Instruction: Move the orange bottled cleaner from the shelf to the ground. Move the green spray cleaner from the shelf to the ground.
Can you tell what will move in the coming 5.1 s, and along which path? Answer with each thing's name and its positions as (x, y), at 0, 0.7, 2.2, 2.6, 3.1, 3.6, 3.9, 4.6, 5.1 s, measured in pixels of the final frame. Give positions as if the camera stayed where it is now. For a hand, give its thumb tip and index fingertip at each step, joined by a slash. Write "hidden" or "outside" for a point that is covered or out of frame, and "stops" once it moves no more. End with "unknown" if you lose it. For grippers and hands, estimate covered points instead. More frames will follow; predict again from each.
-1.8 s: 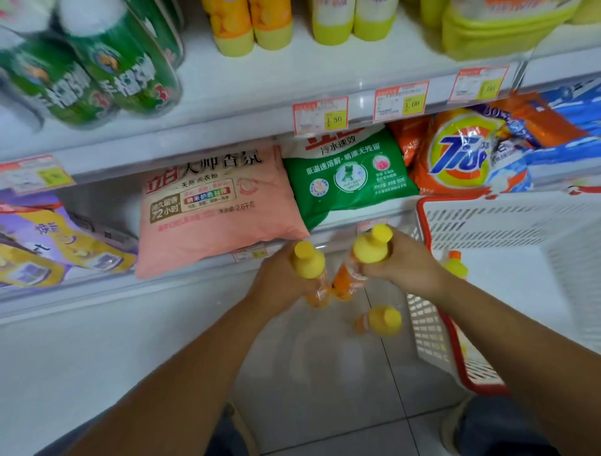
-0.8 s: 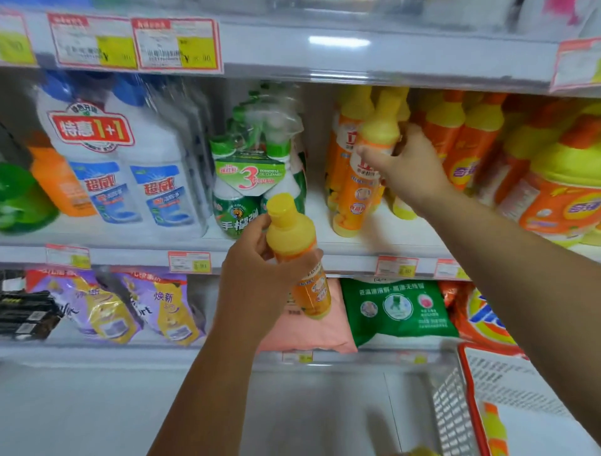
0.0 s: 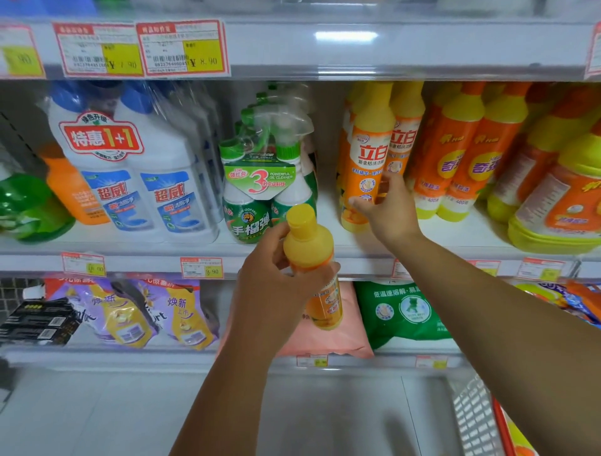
orange detergent bottle with yellow cap: (315, 267) (381, 242) (403, 187) (403, 187) (403, 187) (403, 187) hidden hidden hidden
orange detergent bottle with yellow cap: outside outside outside outside (476, 347) (423, 178) (396, 170) stops
green spray cleaner twin pack: (263, 186) (263, 186) (263, 186) (263, 186) (263, 186) (263, 186) (263, 186) (271, 182) (273, 212)
left hand: (335, 263)/(309, 226) (357, 240)/(325, 205) outside/(388, 415) outside/(390, 417) (445, 429)/(435, 365) (326, 279)/(307, 239) (320, 282)/(304, 242) (257, 233)/(227, 202) (258, 288)/(233, 233)
right hand: (349, 197)/(374, 175) (361, 302)/(377, 259) outside (453, 450)/(464, 436) (439, 392)/(446, 350) (385, 213)/(417, 187) (370, 207)/(404, 178) (265, 142)/(294, 101) (303, 163)/(319, 121)

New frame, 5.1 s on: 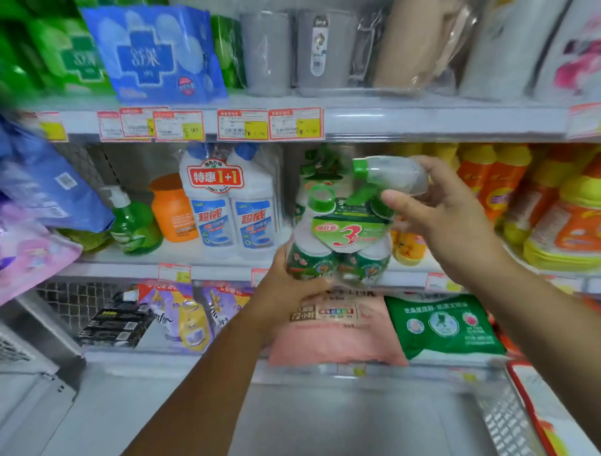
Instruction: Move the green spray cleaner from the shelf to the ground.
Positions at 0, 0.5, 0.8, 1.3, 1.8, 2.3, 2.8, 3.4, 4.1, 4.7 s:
green spray cleaner twin pack: (346, 230) (435, 343) (428, 358) (372, 362) (341, 400) (376, 431) (390, 433) (393, 427) stops
green spray cleaner twin pack: (319, 174) (319, 174) (319, 174) (319, 174) (319, 174) (319, 174) (319, 174) (333, 186) (334, 235) (347, 327)
left hand: (334, 287)/(309, 247) (431, 433)/(365, 349) (412, 433)/(374, 340) (350, 432)/(321, 353) (314, 455)/(303, 384) (361, 449)/(358, 412) (333, 421)/(325, 389) (295, 283)/(286, 258) (315, 293)/(277, 242) (348, 400)/(316, 324)
right hand: (383, 196)/(394, 171) (573, 300)/(538, 268) outside/(531, 319) (480, 404)/(424, 318) (381, 378)/(374, 349) (388, 423)/(393, 408) (399, 434)/(405, 420) (329, 222)/(361, 188) (337, 280)/(348, 231) (435, 282)/(407, 291)

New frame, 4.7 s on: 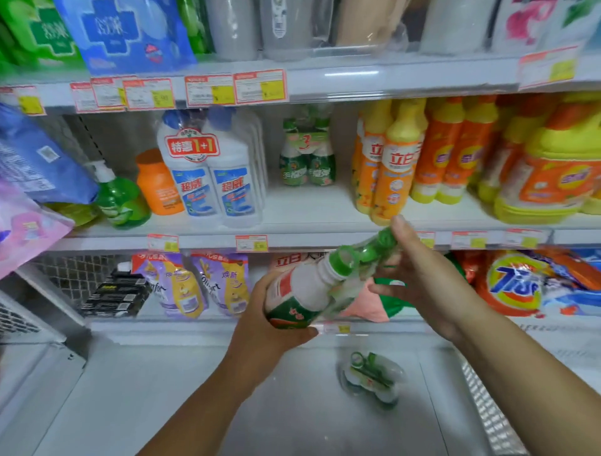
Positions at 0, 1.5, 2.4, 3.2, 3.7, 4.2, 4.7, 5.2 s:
green spray cleaner twin pack: (324, 282) (335, 357) (328, 399) (327, 396) stops
green spray cleaner twin pack: (308, 149) (308, 149) (308, 149) (310, 146) (301, 163) (321, 260) (328, 292) (324, 294)
left hand: (316, 335)/(288, 274) (308, 348)/(309, 313) (301, 353)/(302, 332) (276, 243)/(269, 225) (279, 235)/(264, 214) (308, 311)/(292, 265) (306, 349)/(285, 280) (302, 353)/(283, 278)
right hand: (381, 222)/(366, 239) (329, 327)/(336, 317) (320, 377)/(326, 358) (306, 172)/(339, 147) (308, 196)/(330, 166) (334, 254)/(349, 220) (379, 281)/(367, 244) (369, 299)/(362, 249)

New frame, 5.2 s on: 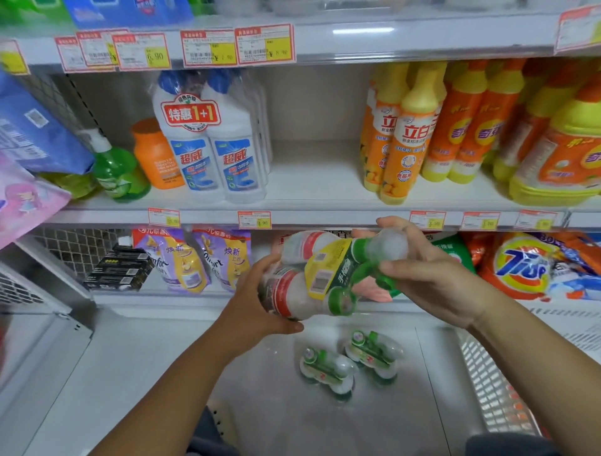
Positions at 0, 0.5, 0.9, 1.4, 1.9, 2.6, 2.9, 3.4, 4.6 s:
green spray cleaner twin pack: (327, 370) (327, 370) (327, 370) (327, 370) (327, 370) (327, 370) (331, 374) (334, 352) (323, 144)
green spray cleaner twin pack: (331, 273) (323, 258) (316, 167) (307, 136) (307, 122) (302, 155) stops
left hand: (304, 331)/(286, 256) (312, 311)/(304, 277) (311, 234)/(294, 200) (304, 183)/(288, 155) (297, 212)/(294, 199) (292, 283)/(290, 265) (295, 392)/(289, 360) (311, 388)/(296, 332) (288, 197)/(275, 171)
right hand: (377, 279)/(370, 227) (361, 249)/(360, 221) (333, 228)/(348, 177) (323, 175)/(331, 143) (323, 148)/(341, 122) (352, 239)/(350, 229) (336, 383)/(345, 352) (340, 332)/(336, 314) (323, 183)/(336, 138)

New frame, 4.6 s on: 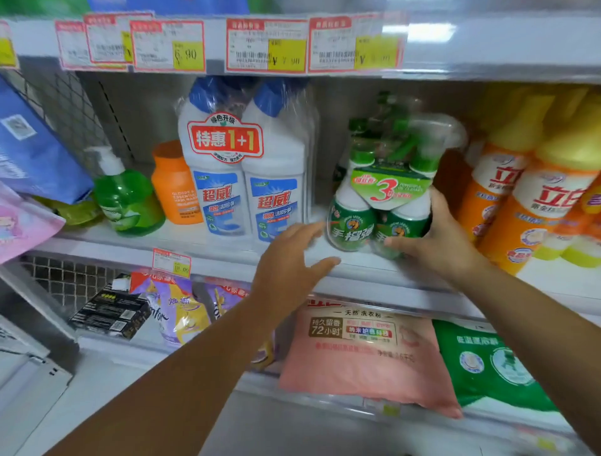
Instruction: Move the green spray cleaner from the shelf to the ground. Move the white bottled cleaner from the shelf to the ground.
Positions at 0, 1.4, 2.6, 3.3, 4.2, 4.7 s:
green spray cleaner twin pack: hidden outside (413, 269) (381, 197) (379, 187) (379, 187)
green spray cleaner twin pack: (385, 190) (367, 181) (367, 181) (367, 181) hidden hidden
white cleaner twin pack with blue caps: (242, 165) (242, 165) (242, 165) (242, 165) (252, 172) (226, 195)
left hand: (338, 260)/(323, 221) outside (380, 338)/(347, 256) (329, 272)/(318, 232) (239, 233)/(216, 188) (217, 246)/(194, 221)
right hand: (387, 244)/(410, 187) outside (407, 334)/(437, 257) (380, 245)/(409, 203) (256, 159)/(301, 101) (246, 204)/(244, 151)

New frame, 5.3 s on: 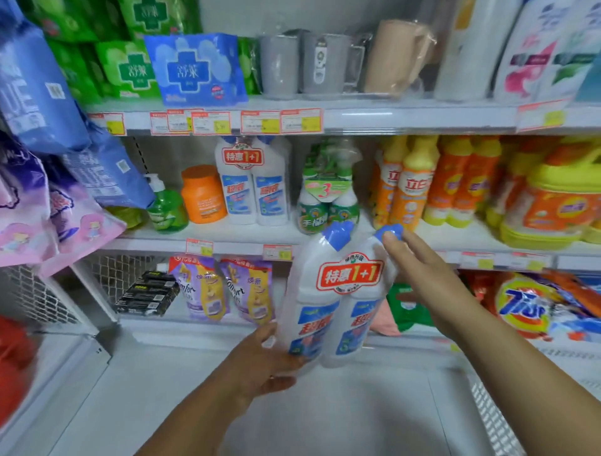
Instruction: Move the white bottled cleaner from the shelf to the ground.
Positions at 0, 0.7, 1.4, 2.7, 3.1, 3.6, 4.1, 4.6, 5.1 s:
white cleaner twin pack with blue caps: (336, 296) (339, 317) (330, 323) (336, 376) (335, 383) stops
white cleaner twin pack with blue caps: (254, 179) (254, 179) (254, 179) (254, 179) (254, 179) (239, 175) (199, 188) (275, 267) (323, 313)
left hand: (308, 367)/(297, 331) (301, 372)/(286, 318) (287, 374)/(279, 325) (320, 382)/(314, 360) (260, 279)/(255, 255) (233, 249)/(216, 225) (228, 260)/(200, 229) (270, 333)/(260, 311) (284, 372)/(269, 339)
right hand: (383, 234)/(374, 225) (397, 283)/(383, 262) (390, 287)/(375, 266) (357, 382)/(362, 370) (312, 281)/(310, 266) (250, 181)/(282, 152) (234, 201)/(246, 181) (311, 268)/(313, 235) (374, 270)/(377, 285)

